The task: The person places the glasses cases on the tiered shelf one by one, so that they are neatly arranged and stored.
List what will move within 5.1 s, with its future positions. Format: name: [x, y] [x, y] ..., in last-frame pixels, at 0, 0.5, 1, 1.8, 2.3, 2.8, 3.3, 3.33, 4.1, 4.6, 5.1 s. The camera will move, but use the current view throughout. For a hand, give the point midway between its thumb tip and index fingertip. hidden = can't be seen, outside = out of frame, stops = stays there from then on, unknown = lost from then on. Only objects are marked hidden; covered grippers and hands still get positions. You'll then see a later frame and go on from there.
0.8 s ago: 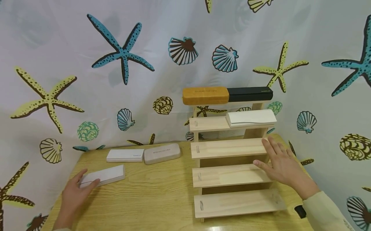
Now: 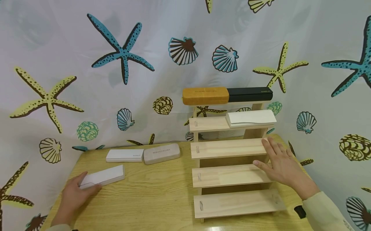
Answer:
white glasses case with curved flap: [103, 176] [104, 179] [105, 180] [111, 175] [120, 160] [131, 148] [144, 139] [146, 138] [173, 125] [187, 124] [197, 124]
left hand: [93, 171] [96, 176] [97, 178] [103, 172] [112, 159] [121, 149] [132, 140] [133, 140] [158, 128] [169, 126] [179, 125]

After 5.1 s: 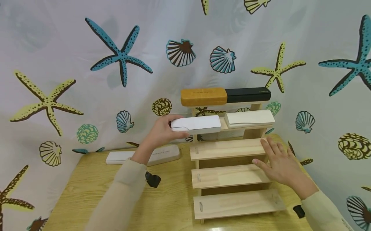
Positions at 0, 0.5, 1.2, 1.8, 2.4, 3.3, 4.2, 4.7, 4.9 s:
white glasses case with curved flap: [196, 125] [200, 124] [204, 122] stops
left hand: [178, 126] [181, 124] [185, 122] [187, 121] [187, 121] [165, 123] [143, 148] [146, 151] [147, 151]

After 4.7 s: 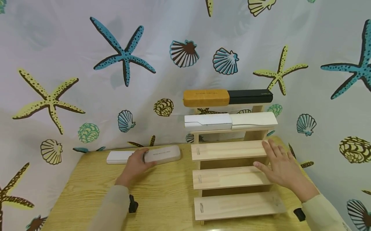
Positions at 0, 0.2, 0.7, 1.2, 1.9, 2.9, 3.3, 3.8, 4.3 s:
beige rounded glasses case: [162, 155] [163, 154] [164, 154] [163, 156] [157, 155] [156, 152] [170, 153] [187, 154] [204, 151]
left hand: [146, 151] [147, 151] [148, 154] [149, 156] [143, 154] [137, 151] [150, 152] [165, 152] [180, 148]

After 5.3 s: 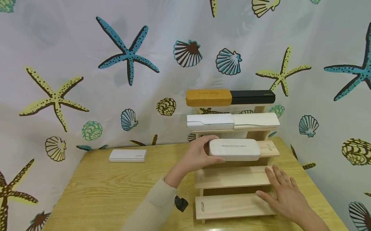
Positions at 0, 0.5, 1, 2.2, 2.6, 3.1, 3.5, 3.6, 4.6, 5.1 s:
beige rounded glasses case: [234, 150] [246, 148] [254, 147] [257, 147] stops
left hand: [209, 147] [220, 146] [228, 144] [231, 143] [231, 143] [229, 141] [212, 142] [209, 143] [128, 145] [114, 149]

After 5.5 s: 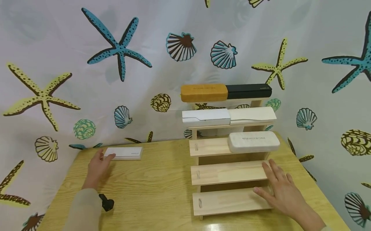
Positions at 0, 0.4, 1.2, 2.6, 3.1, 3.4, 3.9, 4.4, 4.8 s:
white rectangular glasses case with logo: [123, 153] [127, 155] [132, 158] [141, 152] [152, 151] [162, 151] [175, 149] [183, 147] [188, 146]
left hand: [107, 147] [111, 150] [120, 160] [125, 154] [134, 152] [142, 151] [153, 149] [161, 147] [166, 146]

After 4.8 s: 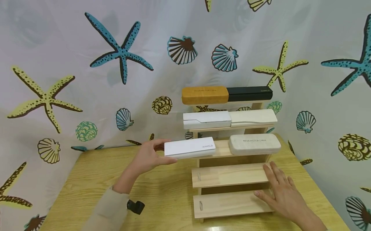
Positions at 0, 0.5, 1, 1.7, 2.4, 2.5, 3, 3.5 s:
white rectangular glasses case with logo: [190, 148] [198, 147] [203, 146] [206, 147] stops
left hand: [167, 148] [175, 146] [179, 145] [182, 145] stops

